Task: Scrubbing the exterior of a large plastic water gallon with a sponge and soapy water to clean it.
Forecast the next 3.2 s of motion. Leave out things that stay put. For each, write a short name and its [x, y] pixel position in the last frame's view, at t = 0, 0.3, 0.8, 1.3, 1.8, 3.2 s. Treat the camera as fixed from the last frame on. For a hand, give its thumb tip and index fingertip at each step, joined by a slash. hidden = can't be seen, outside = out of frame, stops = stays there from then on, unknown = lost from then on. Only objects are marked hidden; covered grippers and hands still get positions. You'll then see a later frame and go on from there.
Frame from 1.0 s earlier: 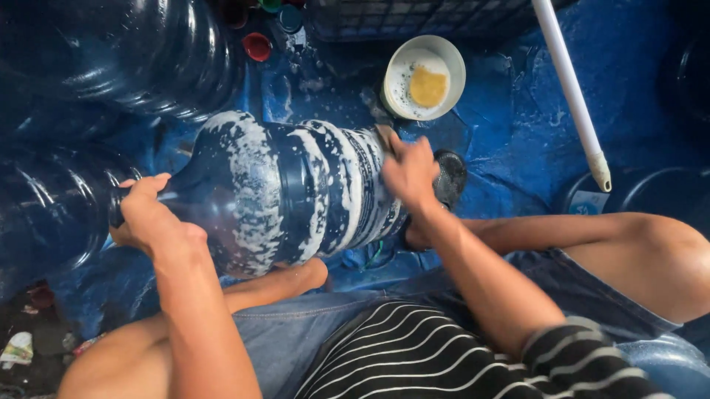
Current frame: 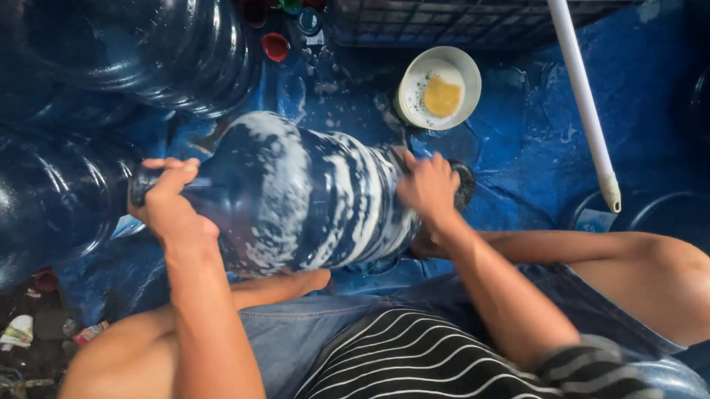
soapy blue water gallon: [291, 199] [284, 198] [282, 195] [288, 195] [283, 187] [291, 192]
small brown scrubbing pad: [402, 158] [399, 155] [389, 183] [394, 195] [387, 148] [388, 148]
left hand: [183, 175]/[163, 167] [175, 167]/[143, 170] [164, 175]/[149, 175] [171, 179]/[155, 172] [204, 191]/[158, 181] [206, 205]/[171, 181]
right hand: [408, 183]/[406, 154] [404, 178]/[403, 150] [406, 223]/[394, 187] [415, 246]/[402, 195] [396, 179]/[394, 144] [398, 176]/[394, 149]

